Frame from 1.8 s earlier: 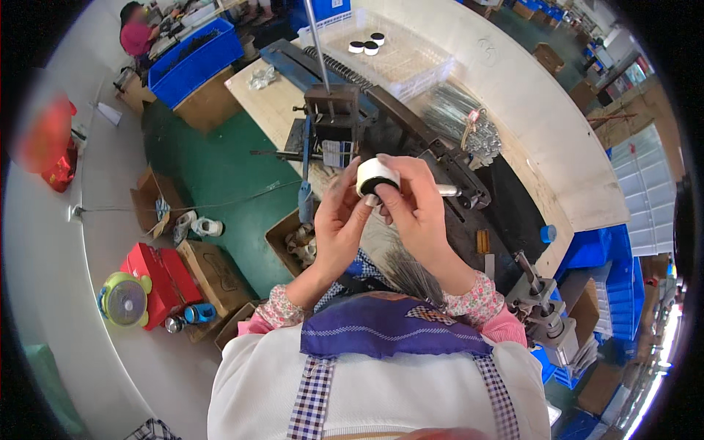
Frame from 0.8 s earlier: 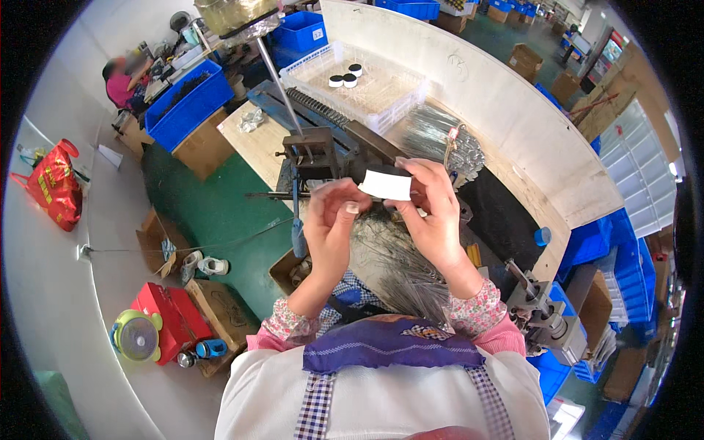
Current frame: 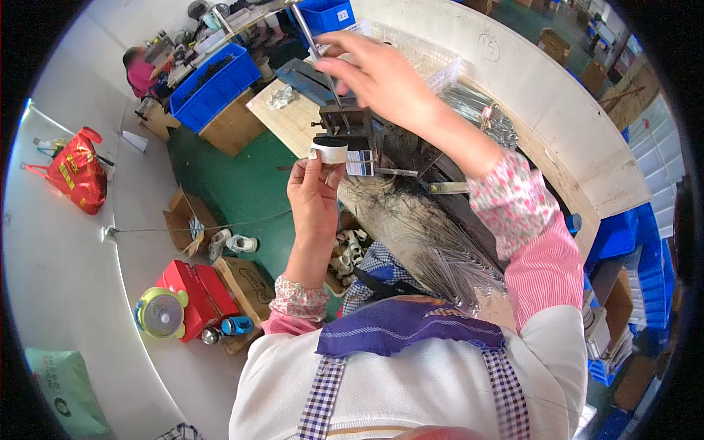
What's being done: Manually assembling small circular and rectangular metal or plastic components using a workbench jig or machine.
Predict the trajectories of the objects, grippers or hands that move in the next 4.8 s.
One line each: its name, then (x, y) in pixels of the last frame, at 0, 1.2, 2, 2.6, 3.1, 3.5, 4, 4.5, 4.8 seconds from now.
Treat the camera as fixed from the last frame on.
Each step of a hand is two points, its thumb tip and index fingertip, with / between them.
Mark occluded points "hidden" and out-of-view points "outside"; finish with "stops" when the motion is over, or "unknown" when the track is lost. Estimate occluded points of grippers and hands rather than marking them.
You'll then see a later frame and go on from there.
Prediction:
white paper band around black bristles: (329, 151) (343, 133) (352, 122) (350, 131) (347, 136) (337, 141) (317, 244) hidden hidden
steel plunger rod with weight: (315, 52) (333, 67) (326, 64) (322, 62) (322, 62) (317, 54) (329, 68) (319, 65) (322, 52)
left hand: (310, 157)/(315, 162) (328, 139)/(331, 142) (340, 118)/(343, 125) (347, 131)/(345, 134) (344, 133)/(334, 136) (337, 146)/(335, 146) (316, 250)/(312, 247) (357, 152)/(313, 126) (382, 110)/(343, 83)
right hand: (326, 64)/(325, 51) (299, 2)/(297, 24) unknown

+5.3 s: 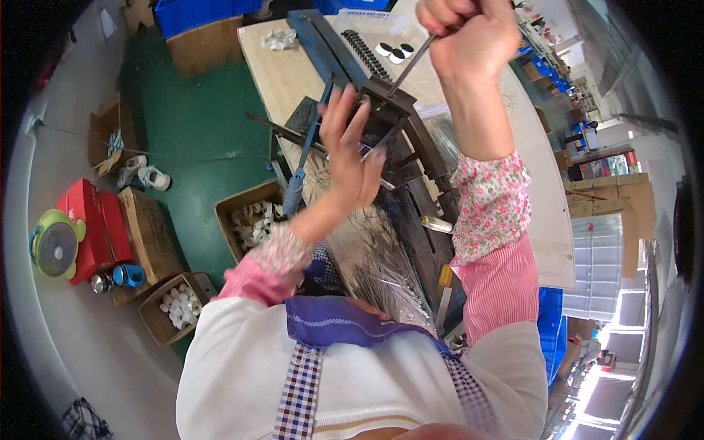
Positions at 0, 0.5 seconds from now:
left hand: (387, 151)/(367, 106) (317, 153)/(333, 157)
right hand: outside (410, 142)/(413, 134)

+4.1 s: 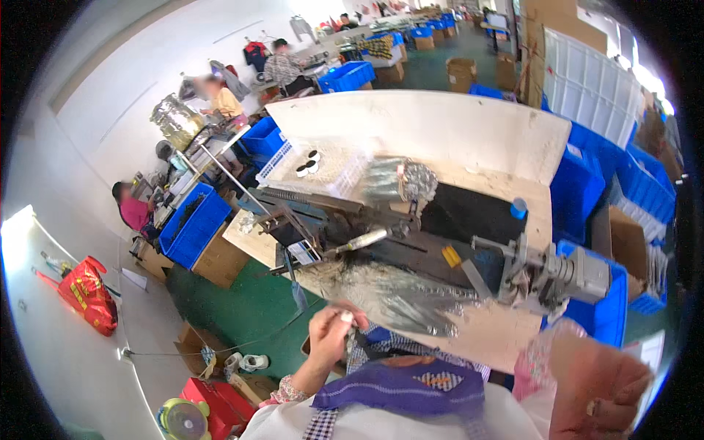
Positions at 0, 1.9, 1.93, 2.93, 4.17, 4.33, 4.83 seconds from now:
flat grey metal blade: (475, 278) (475, 278) (474, 279) (448, 298) (462, 301) (482, 278) (476, 240)
thin looped metal wire: hidden hidden hidden hidden hidden (463, 275) (465, 246)
left hand: (348, 314)/(357, 317) (343, 379)/(341, 373) (343, 384)/(342, 378) (363, 317)/(361, 313) (430, 288)/(434, 277) (449, 280)/(455, 272) (451, 248)/(452, 250)

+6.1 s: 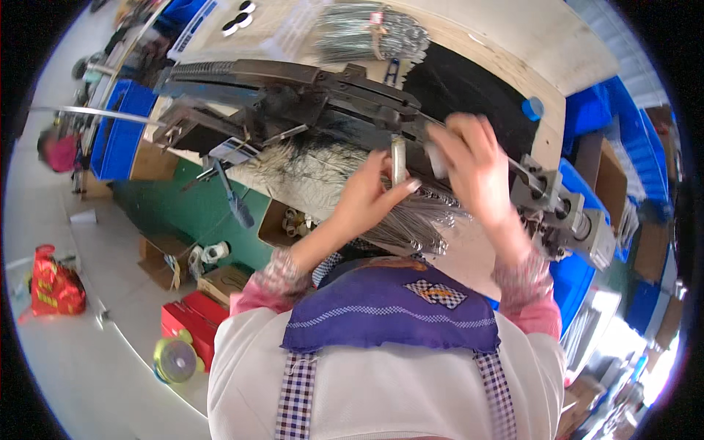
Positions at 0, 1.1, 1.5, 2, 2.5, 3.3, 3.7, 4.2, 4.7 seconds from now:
small yellow channel tray: (452, 152) (452, 152) (452, 152) hidden hidden (443, 125) (444, 133) (443, 131) (437, 125)
flat grey metal blade: (437, 161) (461, 141) (459, 154) (454, 176) (447, 200) (465, 103) (468, 108) (456, 125) (445, 119)
left hand: (400, 185)/(389, 160) (263, 143)/(286, 148) (282, 150)/(297, 154) (472, 140)/(472, 161) (459, 137)/(461, 155) (441, 125)/(448, 145) (419, 116)/(468, 135) (393, 117)/(467, 131) (385, 108)/(450, 128)
right hand: (444, 153)/(440, 137) (460, 149)/(470, 145) (461, 162)/(469, 157) (454, 151)/(457, 147) (460, 200)/(465, 195) (460, 126)/(451, 119) (466, 122)/(455, 104) (474, 130)/(469, 119) (473, 133)/(469, 126)

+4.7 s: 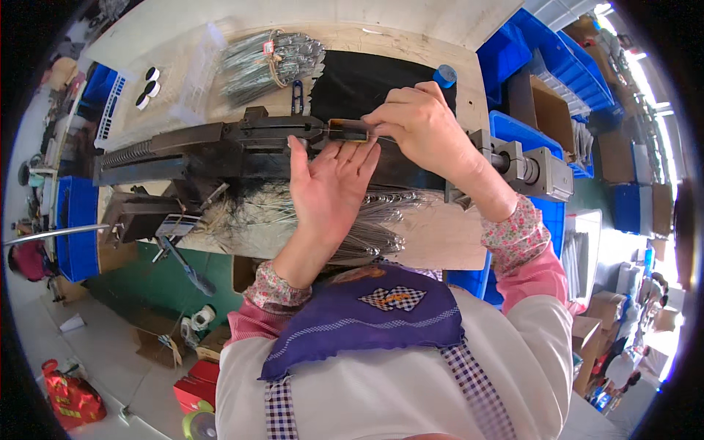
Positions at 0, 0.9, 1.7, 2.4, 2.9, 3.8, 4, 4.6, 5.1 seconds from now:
small yellow channel tray: (349, 132) (351, 133) (342, 133) (377, 157) stops
flat grey metal blade: (350, 125) (352, 124) (378, 175) (394, 209) (459, 200) (374, 160) (366, 92) (374, 135) (325, 128)
clamp lever with whitish handle: (323, 186) (323, 186) (323, 186) (323, 186) (323, 186) (253, 182) (262, 183) (262, 183) (254, 183)
blue-handled lever: (199, 280) (199, 280) (199, 280) (173, 291) (198, 287) stops
thin looped metal wire: (366, 133) (366, 133) (366, 133) (366, 133) (366, 133) (357, 147) (353, 92) (361, 101) (361, 101)
thin looped metal wire: hidden hidden hidden hidden hidden hidden (315, 251) (363, 130) (321, 137)
left hand: (289, 138)/(358, 131) (291, 142)/(352, 125) (305, 136)/(342, 134) (178, 290)/(147, 286) (334, 253)/(319, 206) (206, 198)/(219, 208) (305, 250)/(315, 264) (349, 140)/(350, 139) (263, 168)/(298, 187)
right hand: (382, 127)/(375, 123) (374, 123)/(368, 116) (382, 157)/(378, 146) (396, 216)/(394, 205) (446, 199)/(442, 190) (394, 152)/(389, 147) (384, 109)/(384, 108) (378, 142)/(382, 129) (332, 132)/(332, 122)

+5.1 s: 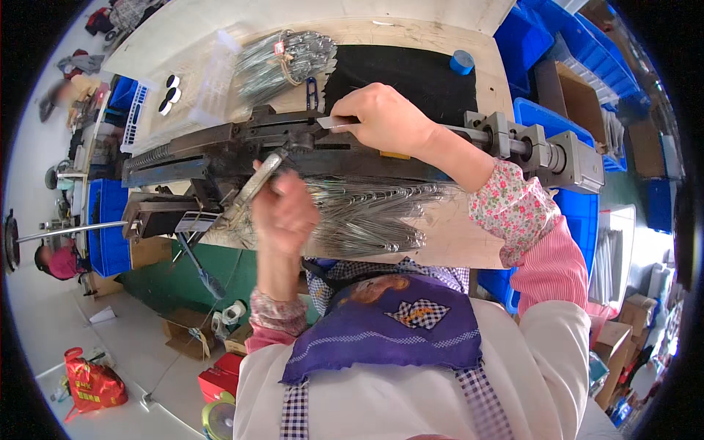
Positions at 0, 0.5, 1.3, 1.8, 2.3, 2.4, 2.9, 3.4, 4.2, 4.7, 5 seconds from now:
small yellow channel tray: (394, 154) (394, 154) (406, 150) (404, 126) (401, 92) (368, 117) (370, 122) (360, 126) (355, 122) (356, 123) (349, 118)
flat grey metal blade: (334, 122) (378, 191) (407, 141) (398, 117) (384, 83) (383, 85) (377, 91) (364, 109) (343, 138) (358, 113) (344, 129)
clamp lever with whitish handle: (260, 178) (323, 180) (323, 180) (323, 180) (323, 180) (323, 180) (323, 180) hidden hidden hidden hidden
thin looped metal wire: (331, 131) (373, 124) (373, 124) (373, 124) (373, 124) (373, 124) (373, 124) hidden hidden hidden hidden
left hand: (274, 164)/(304, 181) (290, 200)/(303, 207) (229, 194)/(248, 192) (411, 133)/(418, 156) (363, 127)/(379, 141) (366, 127)/(380, 139) (339, 121)/(395, 116) (307, 137)/(364, 117) (302, 136)/(354, 125) (302, 134)/(358, 117) (302, 134)/(359, 119)
right hand: (342, 126)/(341, 115) (381, 165)/(369, 156) (410, 146)/(412, 139) (410, 163)/(410, 155) (426, 98)/(410, 87) (385, 114)/(377, 107) (376, 111)/(375, 111) (387, 117)/(373, 106) (383, 132)/(370, 128) (377, 116)/(369, 111) (371, 121)/(361, 117)

